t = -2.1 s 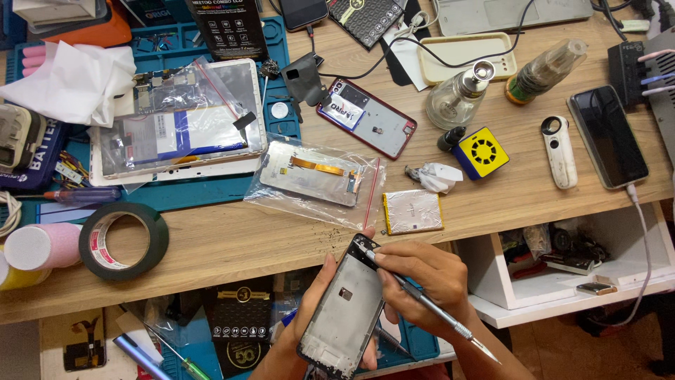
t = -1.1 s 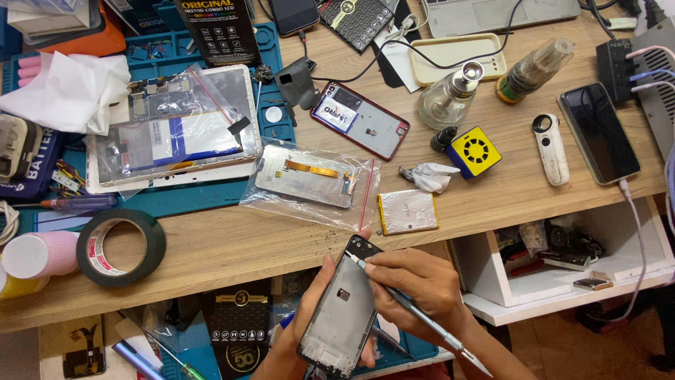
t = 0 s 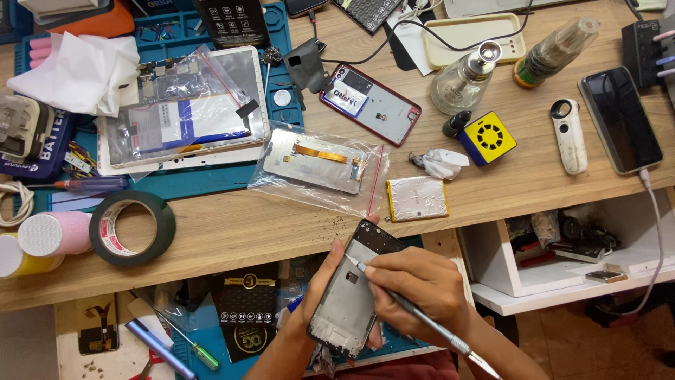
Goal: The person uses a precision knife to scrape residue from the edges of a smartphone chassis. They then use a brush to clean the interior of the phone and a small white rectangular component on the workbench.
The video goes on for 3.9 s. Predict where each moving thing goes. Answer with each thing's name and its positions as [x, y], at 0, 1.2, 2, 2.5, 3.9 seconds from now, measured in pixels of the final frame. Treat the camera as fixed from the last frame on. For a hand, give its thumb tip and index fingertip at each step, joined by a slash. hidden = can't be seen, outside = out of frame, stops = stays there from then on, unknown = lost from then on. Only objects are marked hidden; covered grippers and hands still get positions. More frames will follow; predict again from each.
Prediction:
smartphone chassis: [352, 289] [351, 282] [354, 285] [349, 293] [303, 248]
metal precision knife: [424, 318] [411, 321] [406, 330] [444, 301] [423, 295]
left hand: [340, 243]/[379, 222] [333, 238]/[376, 222] [341, 240]/[380, 225] [343, 246]/[402, 295] [249, 237]/[304, 206]
right hand: [369, 281]/[368, 278] [360, 287]/[357, 285] [355, 299]/[352, 296] [400, 269]/[401, 233] [364, 270]/[365, 255]

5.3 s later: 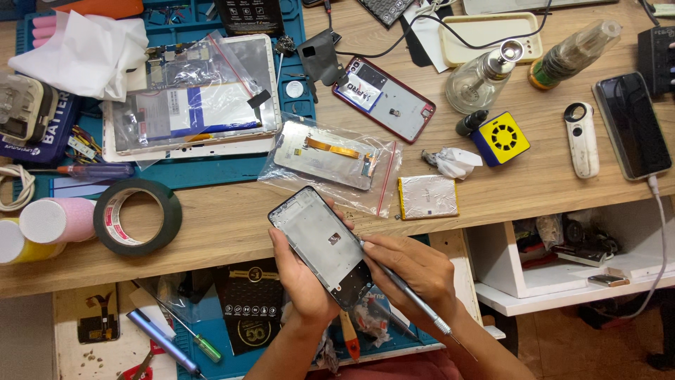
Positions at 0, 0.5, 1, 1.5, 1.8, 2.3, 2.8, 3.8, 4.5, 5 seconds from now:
smartphone chassis: [322, 247] [327, 250] [336, 254] [339, 255] [350, 262] [346, 265] [345, 265] [351, 269] [362, 280] [360, 282]
metal precision knife: [413, 297] [411, 308] [418, 324] [424, 314] [420, 291] [416, 295] [415, 294] [421, 291] [427, 286] [450, 277]
left hand: [271, 233]/[329, 207] [279, 236]/[336, 212] [291, 241]/[346, 215] [292, 240]/[352, 217] [306, 248]/[361, 218] [299, 250]/[360, 218] [298, 250]/[356, 217] [305, 256]/[364, 223] [317, 243]/[348, 206] [316, 238]/[360, 213]
right hand: [365, 263]/[364, 255] [369, 270]/[365, 258] [374, 275]/[369, 261] [383, 271]/[377, 262] [375, 249]/[372, 243] [371, 252]/[369, 244] [369, 252]/[367, 242] [375, 248]/[371, 239] [380, 245]/[377, 238] [391, 245]/[386, 240]

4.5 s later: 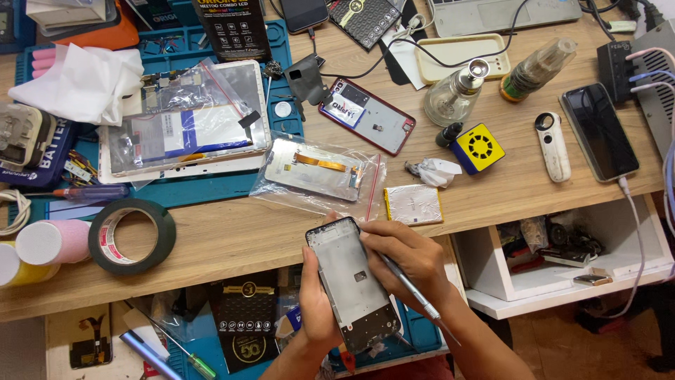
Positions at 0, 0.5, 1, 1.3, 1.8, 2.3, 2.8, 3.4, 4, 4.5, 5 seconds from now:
smartphone chassis: [351, 285] [350, 288] [355, 289] [356, 289] [351, 286] [351, 287] [345, 284] [328, 272] [232, 326] [208, 374] [228, 366]
metal precision knife: [411, 287] [433, 274] [438, 278] [442, 287] [444, 296] [437, 287] [445, 300] [458, 314] [357, 309] [344, 305] [386, 309]
wooden brush with orange-tipped handle: [347, 360] [347, 360] [347, 360] [347, 360] [347, 360] [347, 360] [347, 360] [347, 360] [347, 360] [347, 360] outside
left hand: [306, 252]/[335, 216] [306, 248]/[348, 222] [315, 256]/[349, 224] [316, 258]/[350, 225] [309, 257]/[344, 224] [313, 259]/[345, 221] [306, 254]/[341, 219] [282, 255]/[314, 212] [154, 340]/[193, 263] outside/[201, 338] [171, 369]/[228, 333]
right hand: [366, 250]/[363, 243] [376, 249]/[371, 245] [384, 249]/[383, 248] [384, 253]/[384, 254] [379, 266]/[382, 266] [378, 257]/[378, 254] [382, 272]/[381, 275] [390, 291]/[387, 289] [387, 316]/[384, 314] [357, 298]/[354, 287] [341, 368]/[333, 378]

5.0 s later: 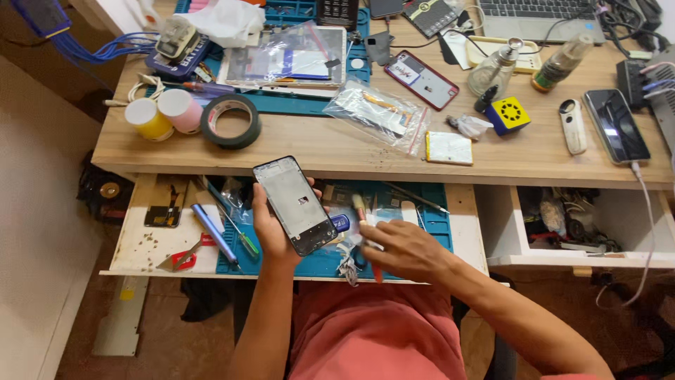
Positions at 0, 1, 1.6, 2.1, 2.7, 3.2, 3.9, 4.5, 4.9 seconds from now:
smartphone chassis: [294, 205] [304, 204] [318, 224] [320, 253] [320, 252] [317, 241] [316, 226] [298, 192] [294, 185]
wooden brush with orange-tipped handle: [365, 227] [360, 244] [347, 254] [329, 241] [342, 210] [357, 202] [377, 198] [371, 223] [377, 207]
left hand: [258, 187]/[301, 181] [273, 193]/[307, 182] [297, 198]/[334, 204] [306, 227]/[342, 232] [298, 221]/[337, 229] [292, 218]/[328, 218] [300, 207]/[323, 202] [270, 180]/[306, 174] [264, 176]/[303, 167]
right hand: [373, 253]/[366, 255] [360, 251]/[366, 250] [365, 276]/[357, 269] [340, 251]/[337, 249] [339, 215]/[337, 214] [349, 208]/[348, 205] [363, 197]/[365, 200] [357, 225]/[359, 230] [362, 216]/[359, 216]

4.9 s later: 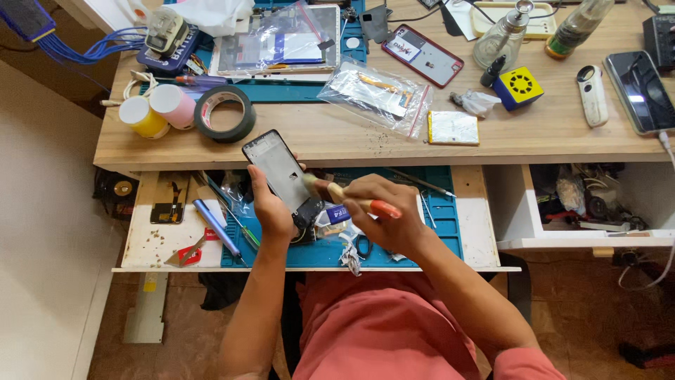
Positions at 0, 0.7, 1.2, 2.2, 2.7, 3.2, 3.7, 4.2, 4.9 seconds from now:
smartphone chassis: [283, 177] [286, 175] [286, 183] [299, 192] [325, 211] [324, 217] [315, 197] [298, 188] [284, 114]
wooden brush with orange-tipped handle: [348, 197] [346, 221] [363, 192] [360, 226] [357, 179] [368, 179] [336, 214] [371, 213] [453, 202]
left hand: [250, 170]/[291, 158] [257, 171]/[294, 159] [255, 177]/[290, 162] [272, 179]/[312, 168] [303, 193]/[337, 188] [297, 200]/[333, 197] [297, 181]/[322, 175] [266, 173]/[305, 162] [271, 97]/[268, 91]
right hand: [347, 206]/[345, 206] [346, 221]/[346, 220] [364, 193]/[365, 193] [352, 228]/[358, 230] [351, 184]/[351, 180] [363, 179]/[366, 182] [335, 215]/[332, 219] [370, 209]/[372, 217] [456, 199]/[451, 207]

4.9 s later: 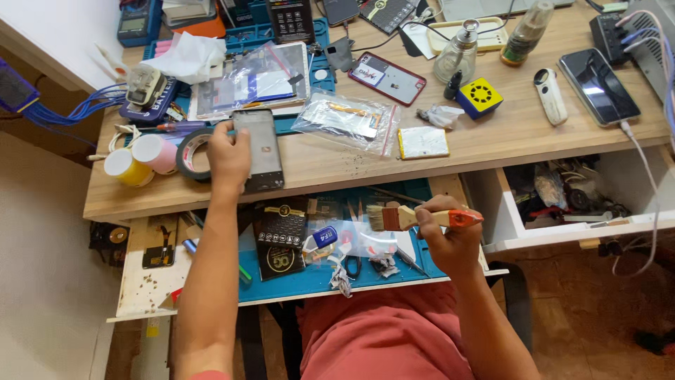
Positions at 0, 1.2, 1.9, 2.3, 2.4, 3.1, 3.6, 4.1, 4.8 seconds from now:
wooden brush with orange-tipped handle: [420, 217] [477, 117] [505, 147] [504, 145] [501, 150] [504, 148] [506, 150] [512, 147] [496, 147]
left hand: [243, 137]/[240, 131] [427, 159]/[420, 140] [436, 158]/[427, 143] [434, 158]/[429, 138] [433, 158]/[429, 138] [436, 157]/[430, 138] stops
right hand: [422, 214]/[419, 222] [459, 117]/[468, 113] [446, 135]/[450, 133] [443, 133]/[448, 134] [440, 143]/[441, 140] [439, 141]/[446, 140] [442, 143]/[449, 144] [446, 137]/[455, 140] [436, 135]/[444, 136]

